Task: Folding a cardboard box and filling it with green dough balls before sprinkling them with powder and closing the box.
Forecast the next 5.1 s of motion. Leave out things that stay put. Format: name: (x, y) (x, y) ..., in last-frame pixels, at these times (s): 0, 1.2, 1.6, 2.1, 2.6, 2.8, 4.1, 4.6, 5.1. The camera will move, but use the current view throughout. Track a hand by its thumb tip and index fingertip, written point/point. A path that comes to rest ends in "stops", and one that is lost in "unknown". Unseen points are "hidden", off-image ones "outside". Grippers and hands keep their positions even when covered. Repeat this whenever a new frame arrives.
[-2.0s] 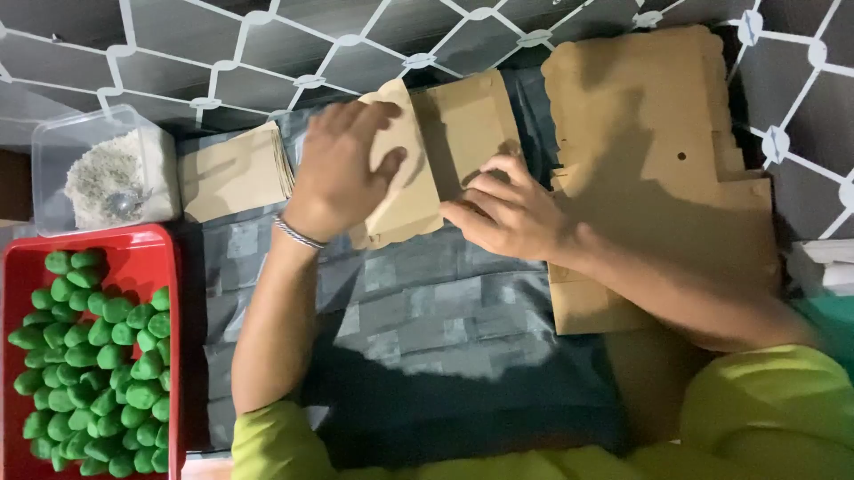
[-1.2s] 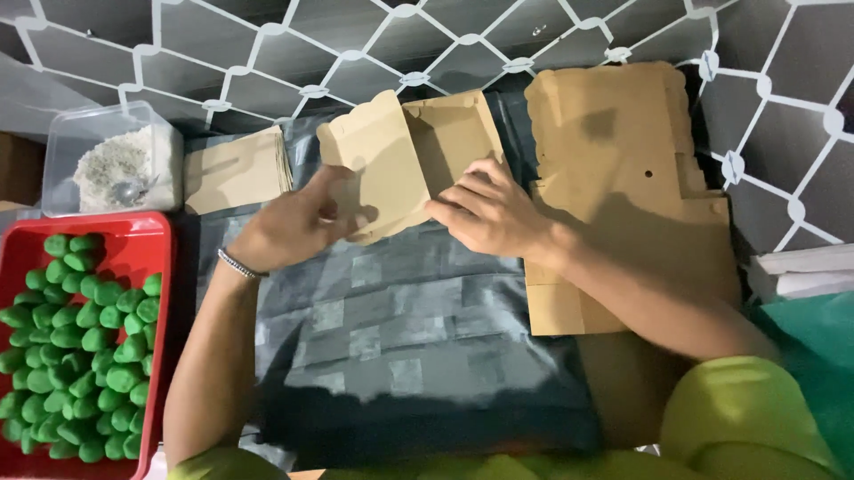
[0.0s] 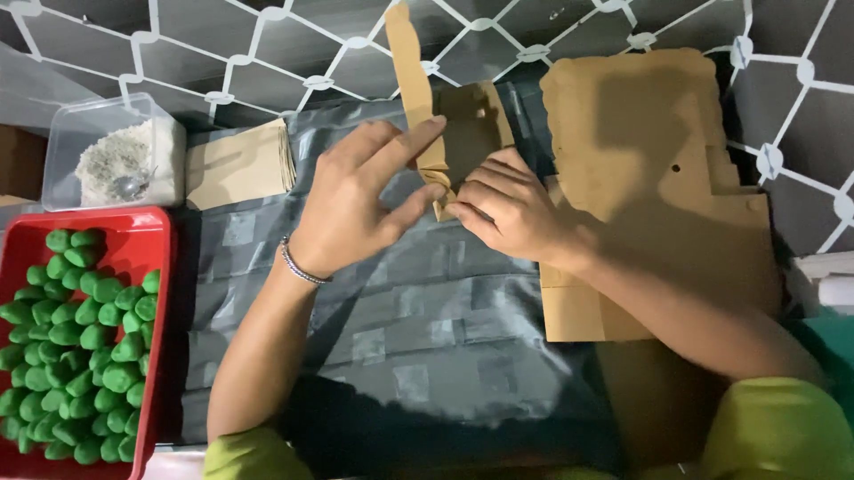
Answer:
brown cardboard box: (454, 140) (440, 156) (432, 145) (417, 142) (431, 141) (433, 134) (435, 123) stops
left hand: (440, 185)/(437, 129) (432, 166)/(419, 101) (419, 165)/(407, 95) (388, 158)/(380, 146) (370, 160)/(372, 158) (385, 156)/(383, 154) (392, 160)/(393, 155) stops
right hand: (447, 201)/(463, 207) (454, 195)/(462, 176) (432, 157)/(413, 142) (407, 138)/(400, 143) (404, 154)/(406, 155) (408, 143)/(412, 141) (407, 144)/(415, 140) (406, 146)/(413, 144) (409, 152)/(417, 139)

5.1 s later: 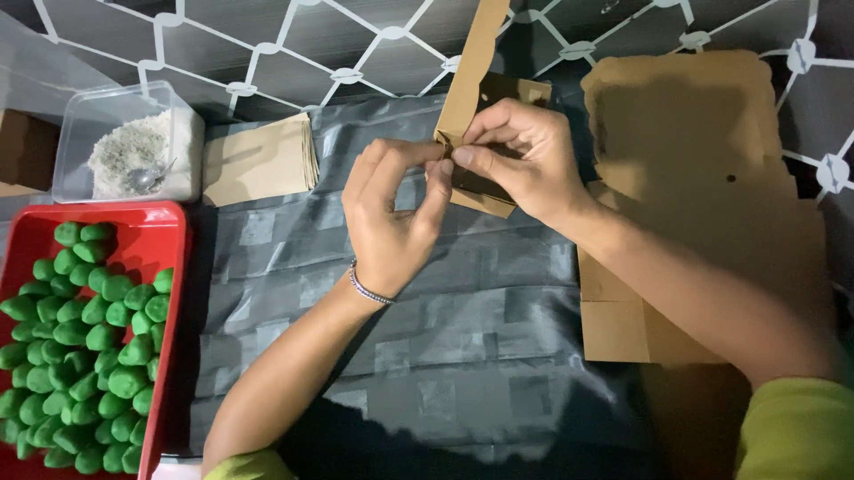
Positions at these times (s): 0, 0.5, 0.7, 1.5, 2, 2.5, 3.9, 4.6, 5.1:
brown cardboard box: (486, 123) (484, 123) (482, 121) (484, 116) (427, 120) (412, 146) (376, 186) (370, 172) (371, 167)
left hand: (442, 156)/(445, 154) (439, 151)/(452, 148) (435, 144)/(433, 139) (437, 150)/(429, 136) (339, 130)/(351, 83) (297, 90)/(296, 33) (452, 160)/(447, 173) (434, 158)/(425, 154) (444, 151)/(432, 143)
right hand: (451, 151)/(460, 138) (459, 144)/(465, 133) (451, 154)/(452, 138) (458, 145)/(452, 153) (523, 76)/(541, 25) (475, 122)/(474, 113) (463, 162)/(443, 125) (462, 149)/(463, 135) (471, 138)/(464, 133)

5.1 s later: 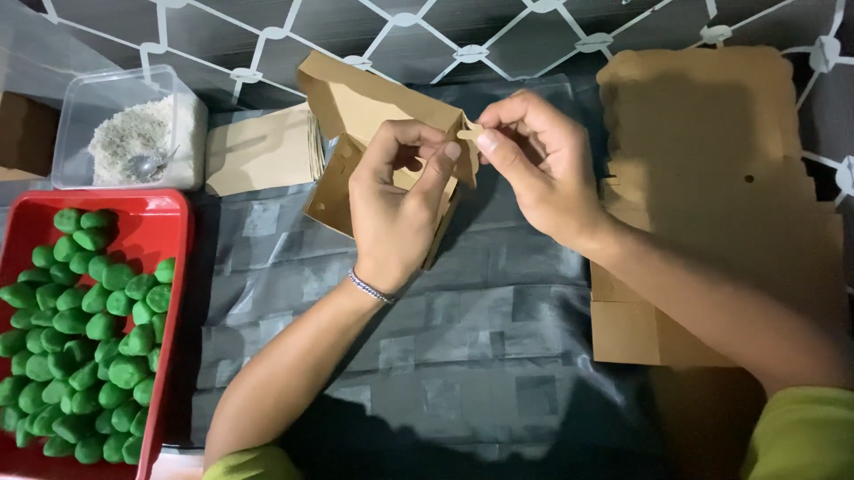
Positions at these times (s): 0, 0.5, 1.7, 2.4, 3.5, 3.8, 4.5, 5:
brown cardboard box: (380, 160) (381, 162) (379, 167) (378, 164) (378, 165) (369, 165) (451, 156) (446, 167)
paper liner sheet: (259, 151) (259, 151) (259, 151) (259, 151) (259, 151) (259, 151) (259, 151) (275, 140)
left hand: (456, 144)/(444, 137) (462, 150)/(450, 148) (466, 155)/(457, 153) (462, 157)/(452, 154) (456, 155)/(442, 164) (455, 149)/(435, 166) (305, 137)/(290, 116) (313, 170)/(282, 145)
right hand: (484, 132)/(477, 127) (484, 133)/(480, 127) (478, 133)/(478, 127) (474, 136)/(475, 136) (463, 157)/(472, 136) (452, 177)/(450, 135) (510, 94)/(509, 61) (504, 104)/(517, 69)

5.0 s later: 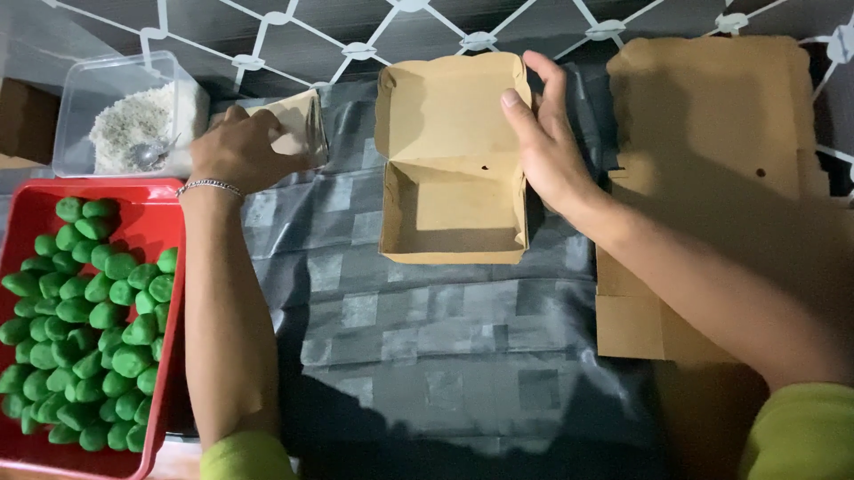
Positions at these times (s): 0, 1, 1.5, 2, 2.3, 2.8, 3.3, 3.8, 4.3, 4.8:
brown cardboard box: (451, 160) (459, 166) (459, 166) (462, 160) (460, 161) (463, 159) (464, 157) (465, 166) (385, 215) (352, 222)
paper liner sheet: (278, 131) (344, 89) (445, 186) (461, 216) (472, 214) (468, 214) (468, 211) (460, 227) (348, 310) (348, 310)
left hand: (316, 162)/(284, 136) (264, 62)/(244, 49) (380, 185)/(395, 197) (469, 275)/(421, 248) (451, 285)/(429, 260) (450, 266)/(425, 243) (441, 252)/(424, 240) (438, 262)/(432, 219) (129, 273)/(115, 250) (161, 269)/(157, 253)
right hand: (512, 96)/(526, 59) (503, 139)/(527, 33) (493, 155)/(496, 117) (521, 189)/(504, 178) (486, 175)/(493, 155) (497, 272)/(496, 215) (507, 264)/(521, 253) (496, 275)/(501, 250) (426, 294)/(391, 307) outside/(371, 449)

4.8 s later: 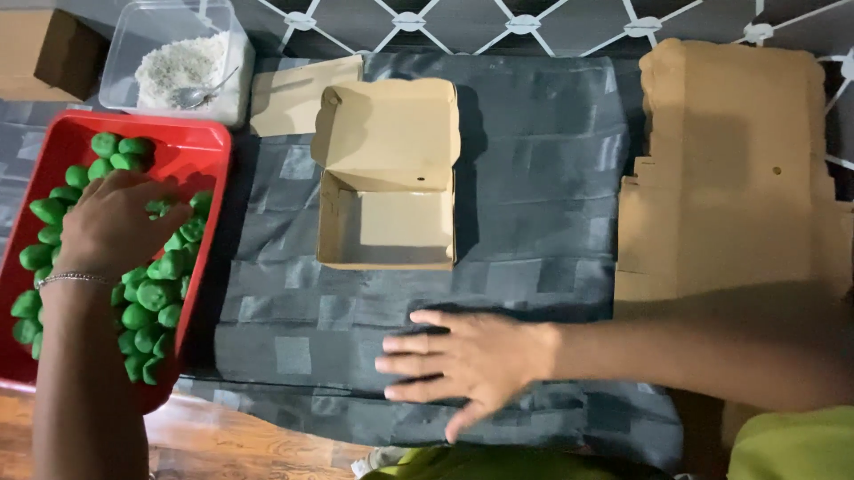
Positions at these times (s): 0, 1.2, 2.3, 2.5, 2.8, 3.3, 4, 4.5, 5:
green dough ball: (157, 209) (246, 187) hidden hidden (363, 199) stops
green dough ball: (186, 198) (186, 198) (186, 198) (186, 198) (186, 198) (171, 209) (300, 170) (407, 205) (396, 204)
left hand: (187, 210)/(183, 196) (257, 189)/(252, 167) (373, 205)/(366, 213) (368, 205)/(367, 209) (337, 179)/(337, 184) (175, 215)/(183, 197) (310, 191)/(294, 160) (403, 221)/(411, 199) (376, 199)/(380, 197)
right hand: (452, 438)/(386, 393) (430, 254)/(417, 256) (431, 268)/(417, 266) (434, 269)/(421, 269) (430, 270)/(419, 267) (427, 260)/(415, 265) (426, 264)/(417, 264) (429, 271)/(420, 269) (431, 269)/(420, 269)

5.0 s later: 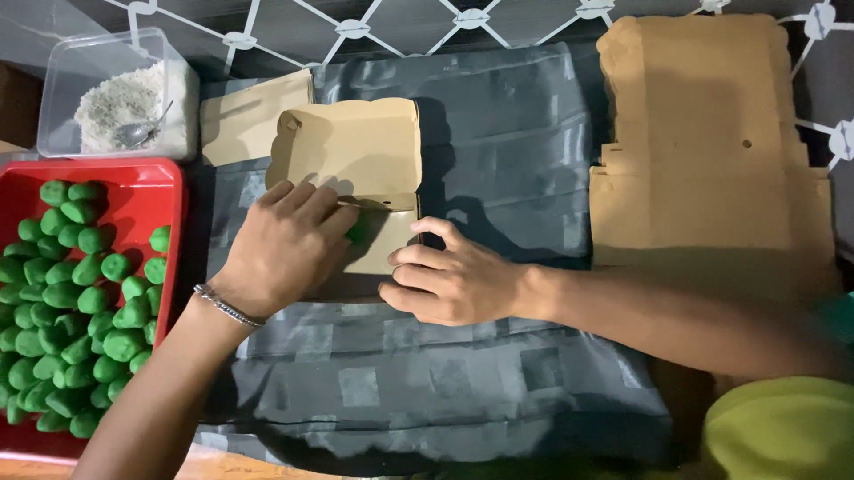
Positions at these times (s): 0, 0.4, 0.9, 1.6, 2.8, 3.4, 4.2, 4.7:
green dough ball: (161, 239) (161, 239) (161, 239) (122, 200) (378, 239) (378, 233) (377, 224) (377, 224)
left hand: (339, 225)/(343, 222) (339, 217)/(337, 224) (141, 233)/(140, 201) (137, 206)/(114, 207) (385, 241)/(373, 220) (378, 220)/(376, 222) (166, 248)/(148, 251) (163, 278)/(157, 270)

